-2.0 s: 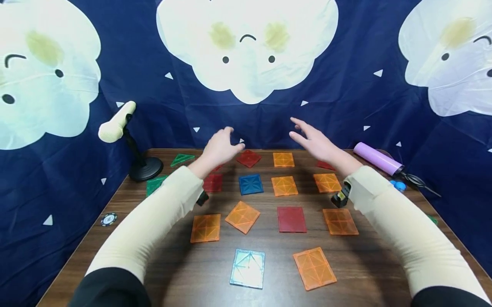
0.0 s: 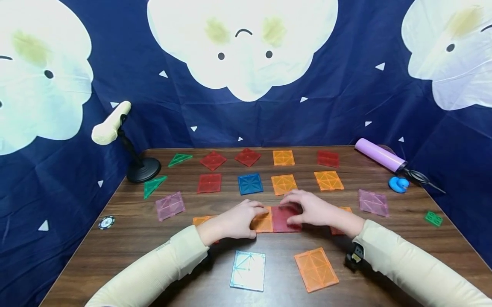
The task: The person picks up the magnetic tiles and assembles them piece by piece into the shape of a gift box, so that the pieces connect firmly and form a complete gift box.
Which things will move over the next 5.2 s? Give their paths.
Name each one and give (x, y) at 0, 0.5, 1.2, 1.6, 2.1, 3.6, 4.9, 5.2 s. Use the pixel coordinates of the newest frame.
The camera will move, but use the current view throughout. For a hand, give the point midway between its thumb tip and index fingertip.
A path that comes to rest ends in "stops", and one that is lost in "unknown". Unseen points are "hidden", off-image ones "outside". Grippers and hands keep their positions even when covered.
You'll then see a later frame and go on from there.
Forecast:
orange square magnetic tile: (284, 183) (283, 185) (281, 194) stops
orange square magnetic tile: (329, 181) (329, 181) (329, 181) (329, 181) (329, 181) (324, 184) (301, 193) (302, 193)
left hand: (256, 223) (258, 223) (258, 223) (257, 219) (242, 188) (264, 219) (261, 218) (260, 218)
right hand: (277, 212) (277, 187) (274, 198) (275, 201) (277, 220) (301, 189) (293, 197) (293, 196)

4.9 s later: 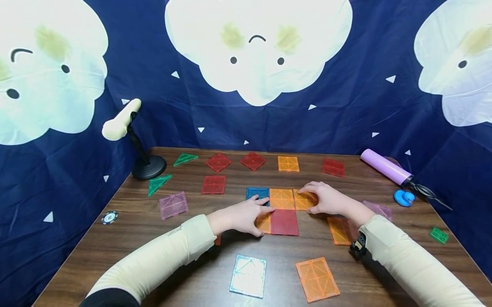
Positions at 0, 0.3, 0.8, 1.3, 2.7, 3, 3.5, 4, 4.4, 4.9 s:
orange square magnetic tile: (342, 230) (342, 230) (342, 230) (338, 230) (310, 223) stops
orange square magnetic tile: (217, 240) (217, 240) (217, 240) (217, 240) (217, 240) (217, 240) (217, 225) (231, 215) (236, 217) (237, 218)
left hand: (264, 222) (264, 222) (264, 222) (263, 222) (252, 216) (217, 222) (209, 232) (223, 224) (228, 225) (217, 196)
right hand: (297, 203) (297, 202) (323, 215) (328, 239) (302, 230) (298, 226) stops

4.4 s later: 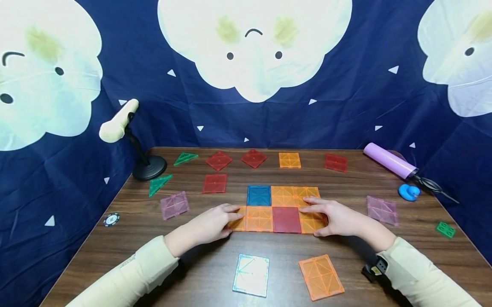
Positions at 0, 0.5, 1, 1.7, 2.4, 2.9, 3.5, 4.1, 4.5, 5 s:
red square magnetic tile: (214, 183) (214, 183) (224, 185) (238, 195) stops
orange square magnetic tile: (290, 160) (290, 160) (290, 160) (290, 160) (290, 160) (284, 164) (279, 178) stops
red square magnetic tile: (254, 159) (254, 159) (254, 159) (254, 159) (254, 159) (254, 159) (254, 159) (252, 159) (252, 169) (256, 176)
left hand: (230, 224) (217, 195) (219, 190) (233, 201) (241, 219) stops
right hand: (301, 223) (301, 224) (301, 223) (301, 223) (288, 171) (278, 171) (273, 182) (249, 169) (252, 180) (260, 186)

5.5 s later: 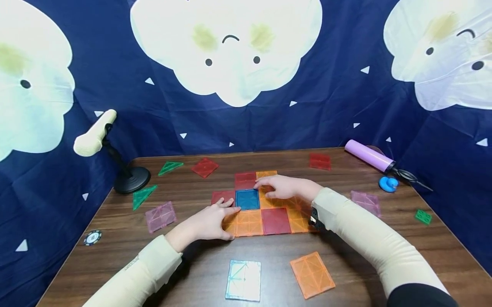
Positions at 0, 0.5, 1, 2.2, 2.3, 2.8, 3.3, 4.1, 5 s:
orange square magnetic tile: (312, 275) (312, 275) (316, 275) (284, 249) stops
blue square magnetic tile: (244, 281) (244, 281) (244, 281) (244, 281) (244, 281) (244, 282) (244, 265) (256, 256) (259, 252)
left hand: (231, 224) (251, 229) (312, 286) (275, 258) (275, 258) (249, 279) (241, 276) (263, 252) (265, 250)
right hand: (254, 195) (291, 218) (293, 220) (293, 220) (293, 220) (293, 220) (293, 220) (292, 215) (302, 190)

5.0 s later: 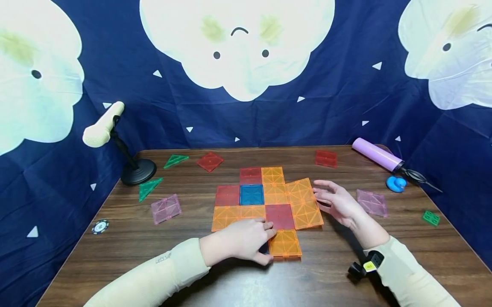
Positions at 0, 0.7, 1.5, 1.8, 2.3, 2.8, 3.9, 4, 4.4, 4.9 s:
orange square magnetic tile: (252, 214) (252, 214) (252, 214) (252, 214) (252, 214) (252, 214) (252, 214) (252, 214) (252, 209) (248, 200)
red square magnetic tile: (280, 217) (280, 217) (280, 217) (280, 217) (280, 217) (280, 217) (280, 217) (280, 217) (278, 213) (261, 212)
blue square magnetic tile: (251, 194) (251, 194) (251, 194) (251, 194) (251, 194) (251, 194) (251, 194) (251, 194) (254, 193) (262, 187)
orange square magnetic tile: (300, 191) (296, 188) (290, 184) (290, 184) (290, 184) (290, 184) (290, 183) (290, 183) (293, 189) (290, 203)
orange square magnetic tile: (307, 215) (302, 210) (296, 207) (296, 206) (296, 207) (295, 207) (296, 206) (296, 206) (295, 211) (272, 222)
orange square magnetic tile: (225, 217) (225, 217) (225, 217) (225, 217) (225, 219) (227, 214) (238, 207) (238, 207) (238, 202) (237, 184)
red square magnetic tile: (227, 195) (227, 195) (227, 195) (227, 195) (227, 195) (229, 190) (239, 183) (239, 183) (242, 180) (254, 171)
orange square magnetic tile: (273, 175) (273, 175) (273, 175) (273, 175) (273, 175) (273, 175) (273, 175) (273, 175) (279, 177) (294, 184)
red square magnetic tile: (251, 176) (251, 176) (251, 176) (251, 176) (251, 176) (251, 176) (251, 176) (251, 176) (256, 175) (277, 174)
orange square magnetic tile: (284, 244) (287, 228) (284, 225) (283, 225) (283, 225) (283, 225) (283, 225) (283, 225) (279, 227) (251, 223)
blue square magnetic tile: (262, 247) hidden hidden (253, 226) (253, 226) (253, 226) (253, 226) (253, 225) (250, 223) (233, 202)
left hand: (268, 246) (271, 231) (267, 225) (220, 190) (203, 191) (212, 192) (230, 206) (231, 208) (230, 206) (218, 185)
right hand: (307, 187) (299, 187) (286, 188) (287, 188) (287, 189) (286, 189) (287, 172) (285, 172) (289, 178) (296, 196)

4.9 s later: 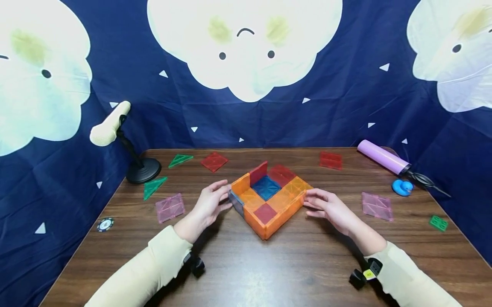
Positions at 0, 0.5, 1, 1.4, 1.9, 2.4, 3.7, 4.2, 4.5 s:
red square magnetic tile: (265, 213) (255, 212) (254, 212) (250, 213) stops
orange square magnetic tile: (280, 200) (277, 205) (277, 204) (276, 209) stops
blue square magnetic tile: (266, 188) (270, 189) (269, 189) (272, 192) stops
orange square magnetic tile: (294, 205) (288, 214) (286, 214) (282, 221) (281, 225) stops
orange square magnetic tile: (276, 223) (261, 224) (260, 225) (252, 225) stops
red square magnetic tile: (258, 172) (266, 173) (265, 173) (271, 175) (274, 178) stops
orange square magnetic tile: (298, 186) (299, 197) (304, 201) (305, 211) (305, 217) (304, 212) (295, 205) stops
red square magnetic tile: (281, 175) (291, 181) (291, 182) (295, 188) (298, 193) (297, 189) (290, 184) stops
orange square magnetic tile: (254, 223) (240, 213) (240, 214) (235, 210) stops
blue square magnetic tile: (237, 203) (233, 188) (232, 188) (233, 185) stops
red square magnetic tile: (331, 160) (331, 160) (331, 160) (331, 160) (331, 160) (331, 160) (331, 160) (329, 161) (321, 174)
left hand: (222, 185) (222, 180) (228, 202) (227, 200) (227, 197) stops
right hand: (300, 198) (298, 202) (302, 185) (305, 196) (310, 199) (305, 194) (305, 166) (317, 171) (308, 186)

